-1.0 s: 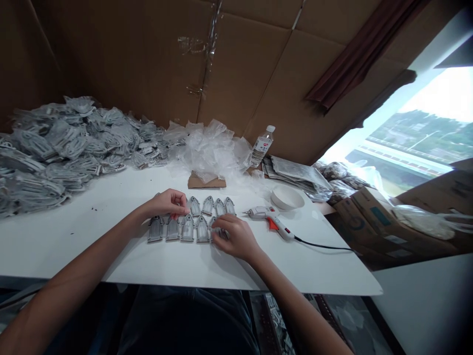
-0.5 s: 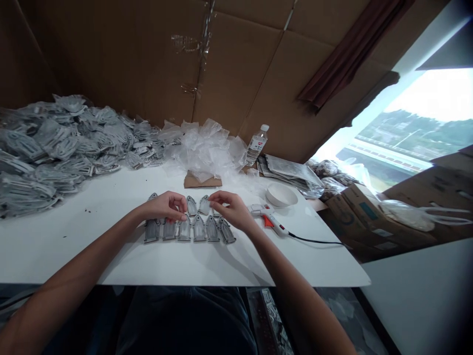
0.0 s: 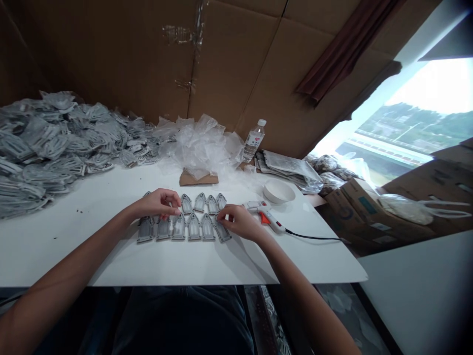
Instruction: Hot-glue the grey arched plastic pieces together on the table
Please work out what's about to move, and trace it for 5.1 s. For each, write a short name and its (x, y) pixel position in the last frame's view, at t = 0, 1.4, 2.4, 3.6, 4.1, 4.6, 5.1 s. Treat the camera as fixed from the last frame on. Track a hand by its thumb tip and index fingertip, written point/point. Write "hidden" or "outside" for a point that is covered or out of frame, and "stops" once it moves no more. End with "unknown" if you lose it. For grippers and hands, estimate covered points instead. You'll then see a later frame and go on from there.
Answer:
white hot glue gun with red trigger: (263, 212) (258, 205) (257, 208) (253, 212) stops
left hand: (181, 213)/(177, 209) (222, 240)/(228, 243) (222, 244)/(223, 242) (223, 240)/(226, 244) (222, 239)/(223, 245) stops
right hand: (224, 221)/(217, 222) (258, 216)/(263, 213) (255, 221)/(264, 213) (256, 223)/(263, 216) (256, 223)/(263, 221) stops

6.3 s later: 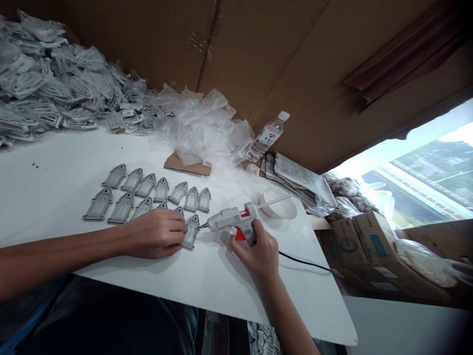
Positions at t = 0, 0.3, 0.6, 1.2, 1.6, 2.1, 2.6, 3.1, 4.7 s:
white hot glue gun with red trigger: (236, 219) (230, 224) (228, 226) (228, 226) (229, 227) (237, 218) (228, 208) (226, 216) (233, 210)
left hand: (184, 240)/(177, 244) (183, 240)/(177, 244) (184, 239)/(176, 244) (184, 239)/(176, 244) (184, 239)/(176, 243) (171, 234)/(170, 235) (162, 234)/(171, 234) (156, 242)/(168, 244) unknown
right hand: (235, 233)/(247, 231) (232, 236)/(243, 235) (232, 238)/(242, 239) (232, 237)/(242, 236) (234, 239)/(243, 237) (235, 231)/(250, 234) (223, 219)/(236, 223) (221, 224)/(233, 227) (226, 219)/(241, 227)

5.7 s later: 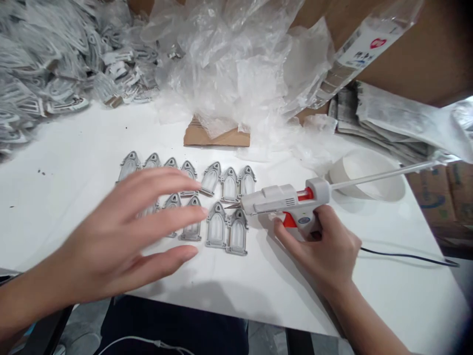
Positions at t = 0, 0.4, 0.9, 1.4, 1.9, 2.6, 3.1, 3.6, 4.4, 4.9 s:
white hot glue gun with red trigger: (290, 202) (287, 207) (285, 210) (282, 209) (286, 208) (281, 218) (275, 219) (277, 219) (282, 222) (294, 204)
left hand: (168, 260)/(185, 239) (204, 250)/(214, 235) (204, 248)/(215, 230) (206, 250)/(215, 231) (204, 247)/(215, 230) (203, 241)/(210, 227) (202, 240)/(209, 227) (199, 238)/(208, 227) (201, 238)/(209, 228) (180, 235)/(191, 221)
right hand: (282, 215)/(316, 233) (281, 219)/(310, 236) (279, 221)/(302, 234) (274, 220)/(298, 228) (275, 221)/(302, 230) (274, 229)/(301, 237) (273, 230)/(294, 233) (275, 229)/(300, 237) (280, 233)/(303, 237) (278, 218)/(310, 236)

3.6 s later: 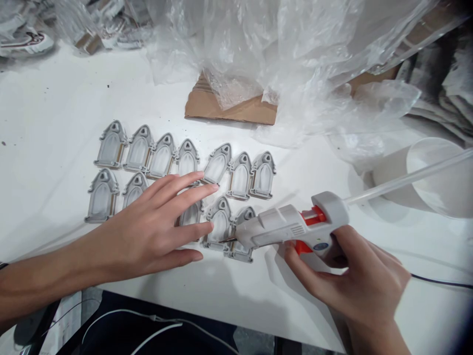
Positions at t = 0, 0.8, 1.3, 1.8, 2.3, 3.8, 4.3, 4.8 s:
white hot glue gun with red trigger: (296, 224) (302, 230) (328, 212) (296, 208) (296, 211) (339, 213) (321, 210) (307, 209)
left hand: (195, 239)/(207, 227) (198, 241)/(209, 228) (170, 240)/(186, 222) (168, 236)/(187, 222) (170, 235)/(189, 219) (182, 232)/(191, 207) (177, 229)/(184, 217) (174, 237)/(176, 229)
right hand: (291, 235)/(326, 253) (298, 241)/(331, 254) (298, 225)/(345, 259) (277, 218)/(309, 245) (271, 219)/(296, 234) (289, 220)/(329, 219) (282, 220)/(321, 251) (271, 220)/(301, 223)

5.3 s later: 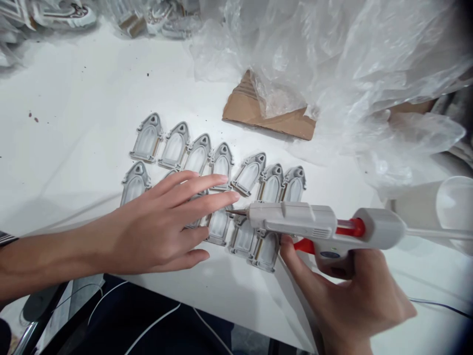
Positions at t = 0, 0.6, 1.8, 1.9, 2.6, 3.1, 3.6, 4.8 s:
white hot glue gun with red trigger: (325, 226) (321, 223) (319, 219) (323, 219) (323, 228) (304, 231) (303, 230) (324, 224)
left hand: (207, 241)/(203, 236) (208, 242)/(203, 235) (207, 239)/(204, 235) (209, 237)/(204, 235) (206, 230)/(208, 229) (204, 232)/(205, 229) (204, 232)/(207, 229) (179, 232)/(191, 228)
right hand: (287, 231)/(324, 251) (277, 232)/(327, 264) (279, 231)/(329, 264) (280, 231)/(336, 270) (292, 242)/(332, 269) (290, 246)/(327, 278) (282, 244)/(327, 277) (291, 241)/(356, 286)

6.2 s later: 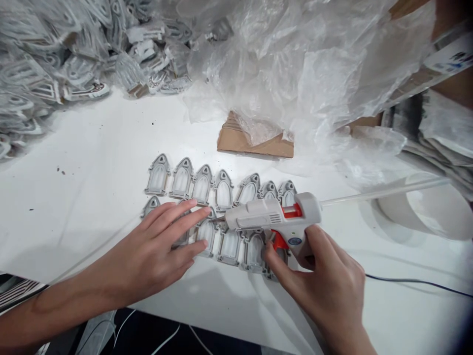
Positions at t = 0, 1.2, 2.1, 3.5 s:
white hot glue gun with red trigger: (279, 216) (279, 216) (271, 228) (272, 232)
right hand: (273, 235)/(309, 262) (273, 236)/(310, 262) (272, 249)/(308, 273) (263, 255)/(312, 276)

